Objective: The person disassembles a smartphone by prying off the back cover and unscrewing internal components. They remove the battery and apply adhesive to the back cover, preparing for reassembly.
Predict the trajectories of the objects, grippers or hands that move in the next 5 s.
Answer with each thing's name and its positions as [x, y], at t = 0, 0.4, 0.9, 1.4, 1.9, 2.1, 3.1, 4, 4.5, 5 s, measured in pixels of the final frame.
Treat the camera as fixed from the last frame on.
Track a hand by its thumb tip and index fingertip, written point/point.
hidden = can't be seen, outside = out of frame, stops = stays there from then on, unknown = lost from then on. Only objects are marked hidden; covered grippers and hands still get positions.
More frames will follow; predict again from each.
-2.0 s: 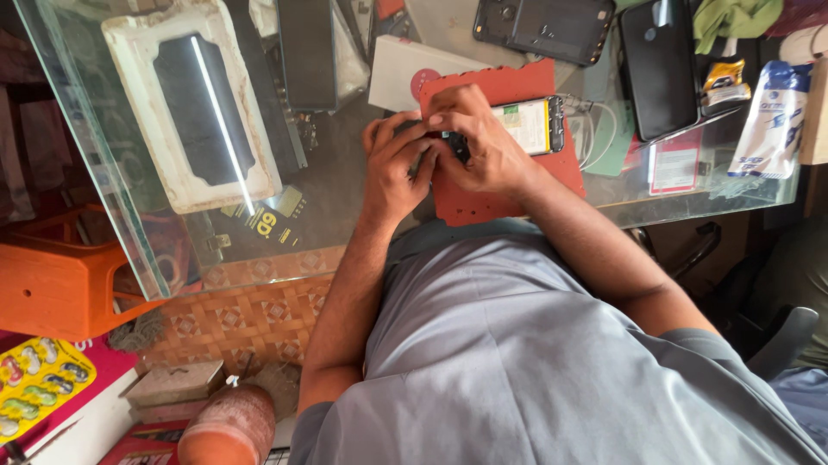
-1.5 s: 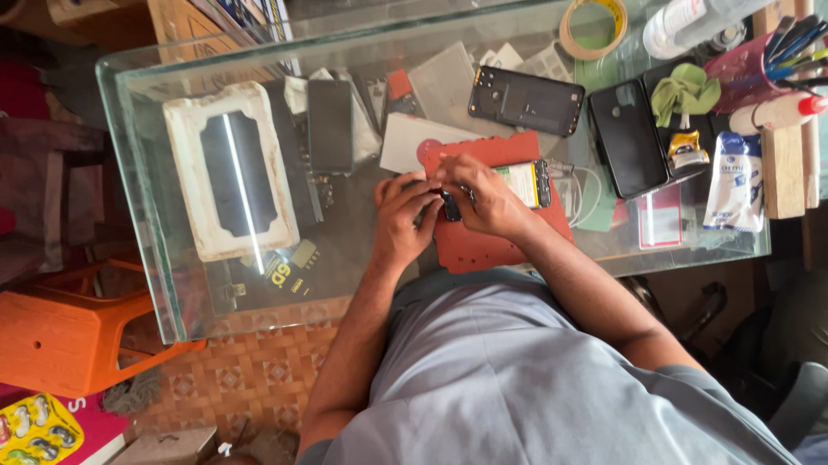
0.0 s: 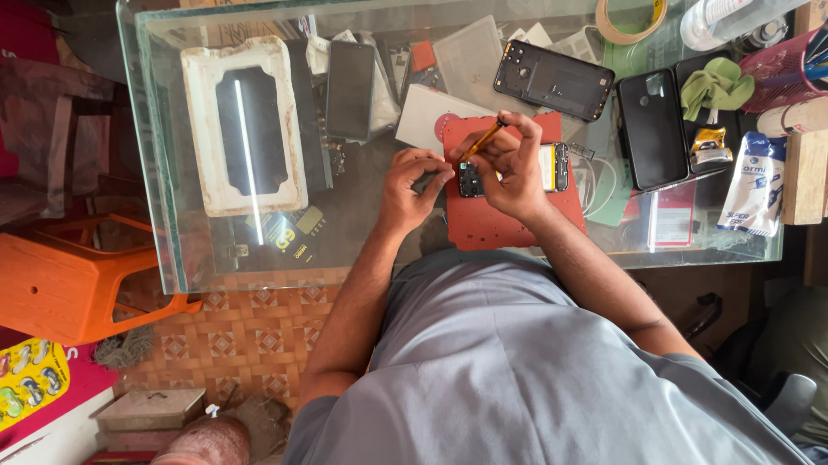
orange precision screwdriver: [481, 139] [480, 164] [476, 165] [473, 162] [478, 162] [469, 161] [489, 170] [473, 183] [473, 205] [473, 226]
right hand: [476, 158]/[500, 118] [477, 178]/[497, 151] [461, 180]/[479, 162] [468, 177]/[473, 159] [472, 170]/[474, 147] [468, 175]/[477, 151] [482, 188]/[505, 160] [480, 196]/[486, 181] [480, 193]/[485, 179] [470, 205]/[464, 187]

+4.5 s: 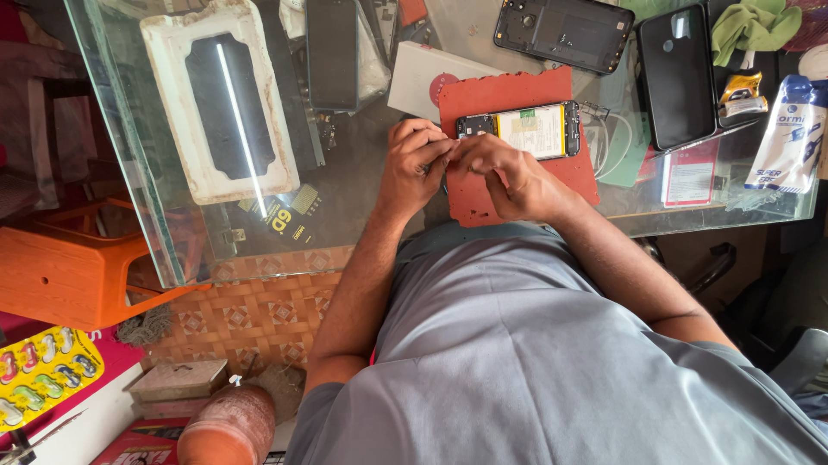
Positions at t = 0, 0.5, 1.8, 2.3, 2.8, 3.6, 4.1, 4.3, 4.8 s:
orange precision screwdriver: [471, 188] [472, 209] [472, 209] [472, 209] [472, 209] [475, 200] [486, 162] [512, 159] [527, 157]
left hand: [456, 150]/[456, 145] [451, 151]/[458, 141] [528, 39]/[527, 32] [558, 47]/[563, 39] [452, 94]/[461, 82] [453, 202]/[450, 189] [454, 163]/[450, 169] [476, 161]/[473, 165] [487, 170]/[463, 106]
right hand: [478, 173]/[481, 162] [468, 187]/[459, 171] [478, 175]/[486, 163] [477, 172]/[484, 171] [480, 165]/[487, 168] [589, 54]/[594, 57] [568, 78]/[572, 60] [519, 173]/[518, 146] [508, 165]/[545, 139]

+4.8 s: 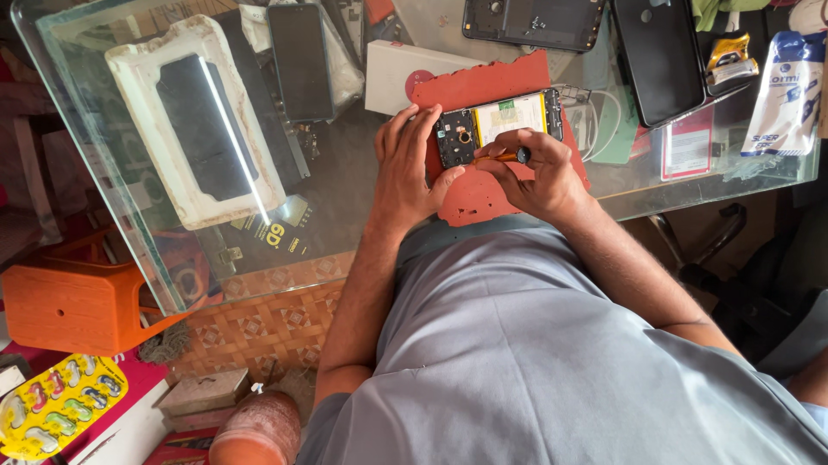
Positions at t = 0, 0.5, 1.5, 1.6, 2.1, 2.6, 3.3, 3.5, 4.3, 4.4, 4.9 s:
orange precision screwdriver: [502, 156] [495, 159] [465, 161] [478, 151] [458, 210] [430, 217] [483, 149] [484, 152] [475, 149] [474, 147] [596, 26]
left hand: [467, 169]/[433, 108] [466, 168]/[436, 109] [461, 165]/[435, 109] [465, 165]/[435, 108] [448, 166]/[435, 113] [437, 157]/[429, 113] [457, 163]/[432, 112] [457, 163]/[432, 112] [457, 162]/[432, 111] [457, 162]/[432, 111] [464, 174]/[437, 115]
right hand: [487, 164]/[518, 136] [477, 169]/[496, 155] [474, 176]/[475, 169] [462, 172]/[477, 154] [472, 192]/[449, 175] [460, 232]/[452, 209] [474, 170]/[497, 144] [475, 169]/[495, 145] [466, 165]/[481, 142] [476, 165]/[487, 141] [570, 35]/[597, 15]

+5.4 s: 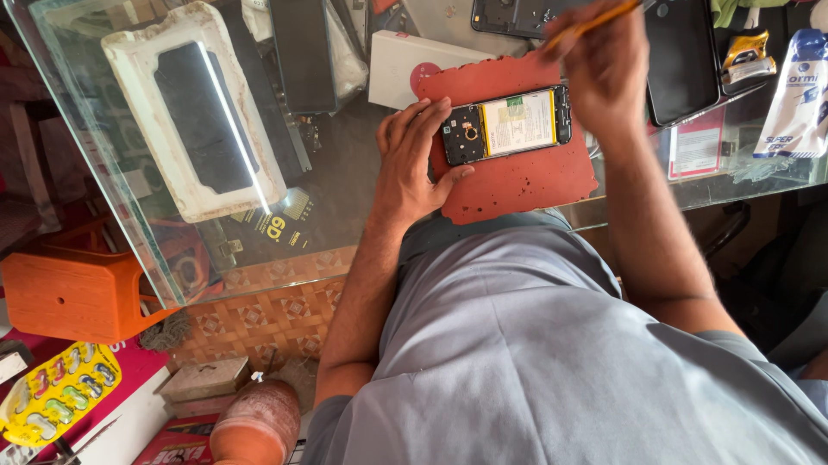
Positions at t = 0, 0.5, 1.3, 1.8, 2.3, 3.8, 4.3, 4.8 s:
orange precision screwdriver: [595, 22] [527, 110] [530, 116] [533, 106] [561, 92] [480, 120] [468, 121] [467, 117]
black motherboard cover plate: [462, 134] [462, 134] [462, 134] [465, 136] [446, 142] [553, 35] stops
left hand: [475, 170]/[445, 107] [474, 165]/[447, 106] [478, 165]/[448, 105] [487, 166]/[461, 106] [446, 139]/[433, 128] [481, 172]/[436, 103] stops
right hand: [561, 38]/[575, 24] [503, 123]/[512, 108] [507, 120]/[518, 116] [509, 114]/[523, 104] [529, 111]/[530, 106] [479, 126]/[481, 114] [489, 123]/[491, 113] [490, 132]/[491, 103]

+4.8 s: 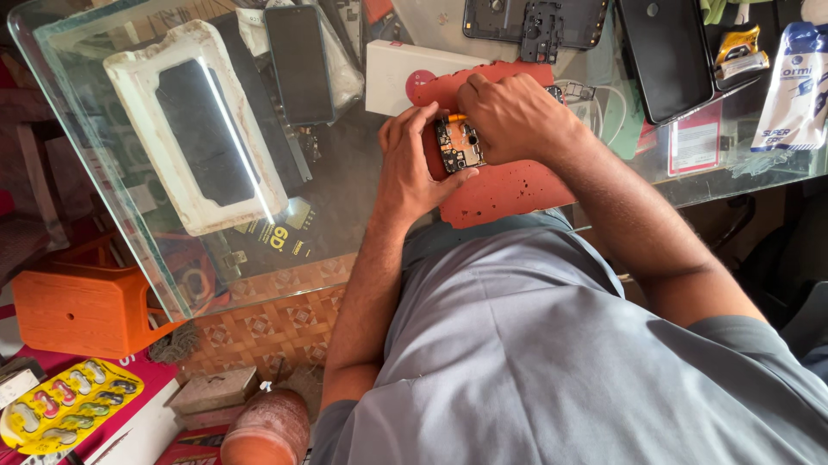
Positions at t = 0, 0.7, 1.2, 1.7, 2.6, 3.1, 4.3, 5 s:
opened smartphone body: [498, 129] [501, 128] [502, 129] [502, 131] [500, 120] [481, 131] [490, 136] [471, 133]
orange precision screwdriver: [458, 118] [578, 12] [580, 10] [606, 7] [623, 70] stops
black motherboard cover plate: [541, 31] [541, 31] [549, 18] [571, 14] stops
white phone battery with yellow edges: [507, 125] [507, 125] [507, 125] [507, 125] [517, 121] [492, 149] [501, 157] [480, 147]
left hand: [478, 172]/[432, 105] [479, 171]/[446, 108] [481, 171]/[446, 107] [477, 172]/[448, 109] [464, 136]/[437, 95] [455, 120]/[450, 100] [476, 132]/[467, 101] [438, 118]/[434, 100]
right hand: [482, 131]/[481, 103] [553, 21]/[581, 4] [557, 46]/[594, 4] [595, 22]/[605, 1] [565, 118]/[575, 86] [507, 125]/[510, 113] [509, 130]/[515, 122] [501, 153]/[502, 126]

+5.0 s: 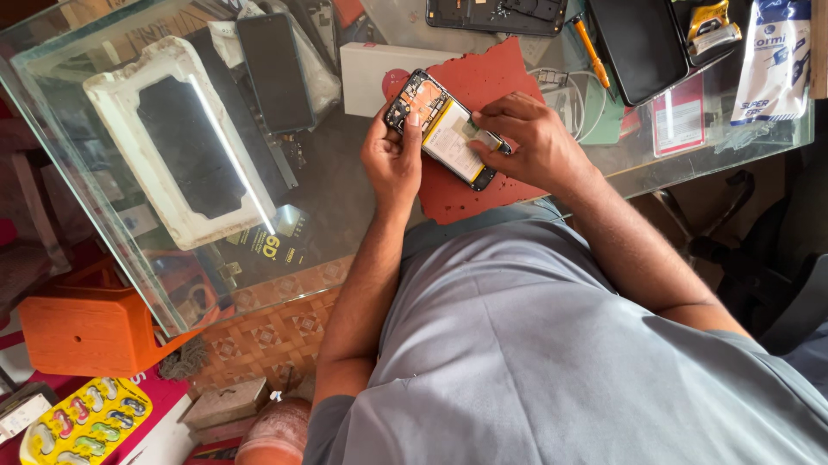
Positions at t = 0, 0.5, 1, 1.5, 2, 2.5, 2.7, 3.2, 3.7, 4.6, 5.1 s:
white phone battery with yellow edges: [458, 142] [456, 143] [456, 141] [457, 143] [456, 144] [458, 142] [458, 141] [458, 141] [461, 135] [472, 132] [472, 135]
left hand: [413, 117]/[408, 99] [412, 117]/[410, 102] [413, 115]/[411, 102] [413, 116]/[409, 101] [416, 117]/[412, 101] [414, 115]/[410, 99] [415, 114]/[411, 99] [414, 114]/[409, 98] [415, 114]/[410, 98] [421, 123]/[411, 109] [445, 139]/[445, 119]
right hand: [477, 146]/[476, 120] [477, 141]/[475, 127] [474, 144]/[477, 132] [478, 149]/[482, 138] [483, 136]/[492, 131] [479, 132]/[480, 117] [476, 144]/[477, 132] [484, 117]/[481, 108] [490, 107]/[491, 98] [496, 116]/[493, 96] [489, 99]/[489, 89]

